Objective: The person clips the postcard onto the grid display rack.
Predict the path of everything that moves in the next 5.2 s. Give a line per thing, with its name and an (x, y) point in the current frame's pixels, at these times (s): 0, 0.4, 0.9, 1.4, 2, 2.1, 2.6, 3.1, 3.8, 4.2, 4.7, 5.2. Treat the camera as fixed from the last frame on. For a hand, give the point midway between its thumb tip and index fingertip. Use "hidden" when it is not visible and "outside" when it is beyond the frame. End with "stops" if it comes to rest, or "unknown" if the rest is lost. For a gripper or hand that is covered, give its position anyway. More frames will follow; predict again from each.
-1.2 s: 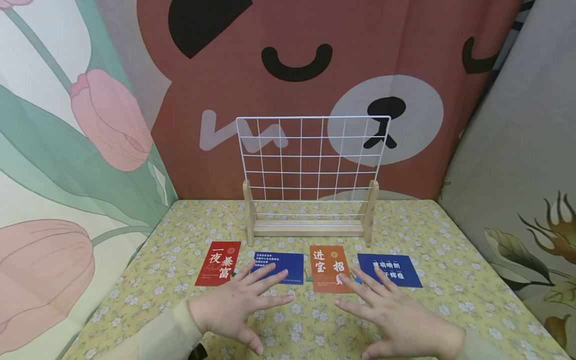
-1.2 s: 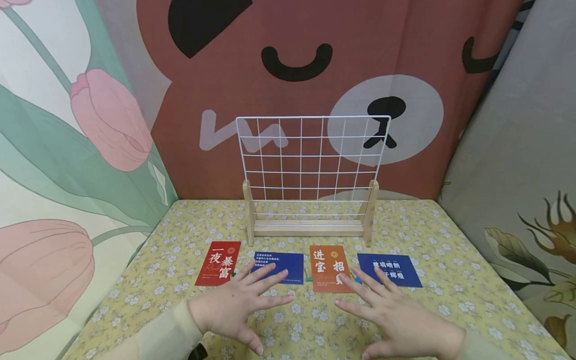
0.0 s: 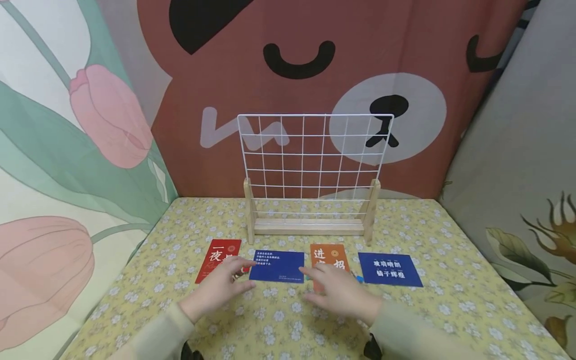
red postcard: (220, 259) (220, 259) (220, 259) (220, 259) (221, 261) (221, 261) (220, 257) (216, 245) (243, 246) (266, 248) (281, 252) (281, 253)
left hand: (259, 273) (229, 258) (218, 255) (218, 253) (216, 256) (216, 256) (213, 248) (208, 233) (239, 234) (260, 236) (277, 241) (277, 243)
right hand: (303, 284) (292, 277) (279, 271) (260, 262) (255, 264) (255, 264) (255, 261) (255, 256) (283, 253) (291, 248) (300, 250) (305, 271)

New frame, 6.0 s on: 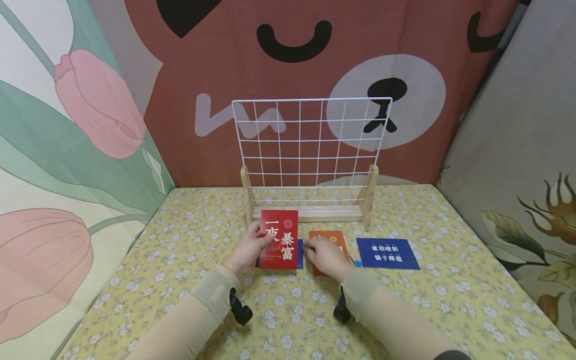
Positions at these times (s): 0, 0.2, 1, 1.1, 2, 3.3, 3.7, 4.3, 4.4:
red postcard: (279, 239) (278, 238) (271, 232) (271, 231) (283, 238) (277, 228) (258, 189) (268, 157) (269, 154)
wooden clip with teal heart: hidden hidden (308, 227) (307, 226) (290, 229) (285, 214) (287, 178) (291, 138) (291, 132)
left hand: (273, 229) (273, 227) (266, 221) (267, 221) (282, 228) (266, 209) (249, 182) (256, 152) (256, 149)
right hand: (305, 249) (307, 247) (311, 225) (309, 224) (293, 224) (290, 210) (293, 176) (296, 136) (296, 131)

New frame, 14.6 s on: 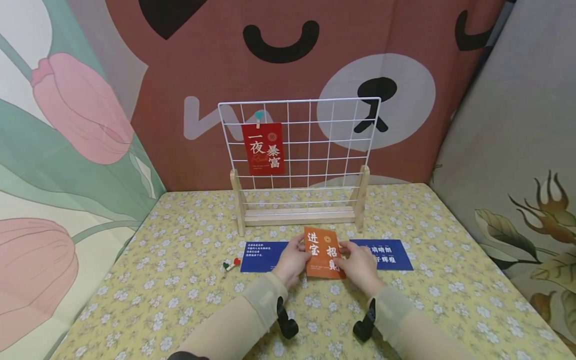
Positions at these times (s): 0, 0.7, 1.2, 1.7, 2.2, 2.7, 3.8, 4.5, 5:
orange postcard: (323, 253) (321, 246) (320, 244) (315, 242) (314, 242) (312, 241) (311, 237) (308, 229) (306, 211)
wooden clip with blue heart: (349, 265) (349, 265) (349, 265) (349, 265) (346, 264) (344, 265) (348, 226) (341, 206) (341, 188)
left hand: (310, 243) (307, 239) (308, 238) (302, 236) (301, 235) (299, 234) (298, 230) (296, 221) (295, 206)
right hand: (339, 251) (337, 242) (338, 241) (349, 252) (350, 267) (348, 269) (349, 225) (344, 202) (344, 186)

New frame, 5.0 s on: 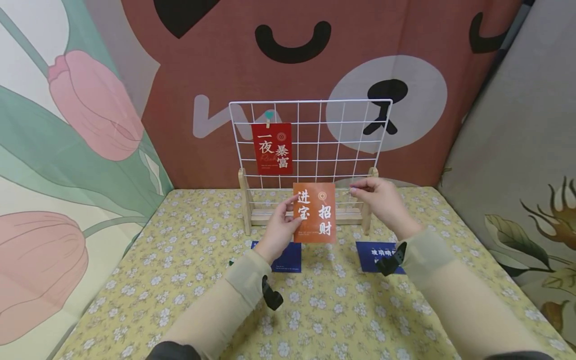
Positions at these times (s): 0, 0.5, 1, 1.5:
orange postcard: (314, 212) (316, 195) (320, 176) (327, 165)
wooden clip with blue heart: (350, 190) (350, 165) (353, 148) (360, 126)
left hand: (302, 206) (304, 188) (309, 171) (316, 159)
right hand: (353, 187) (355, 161) (362, 142) (370, 122)

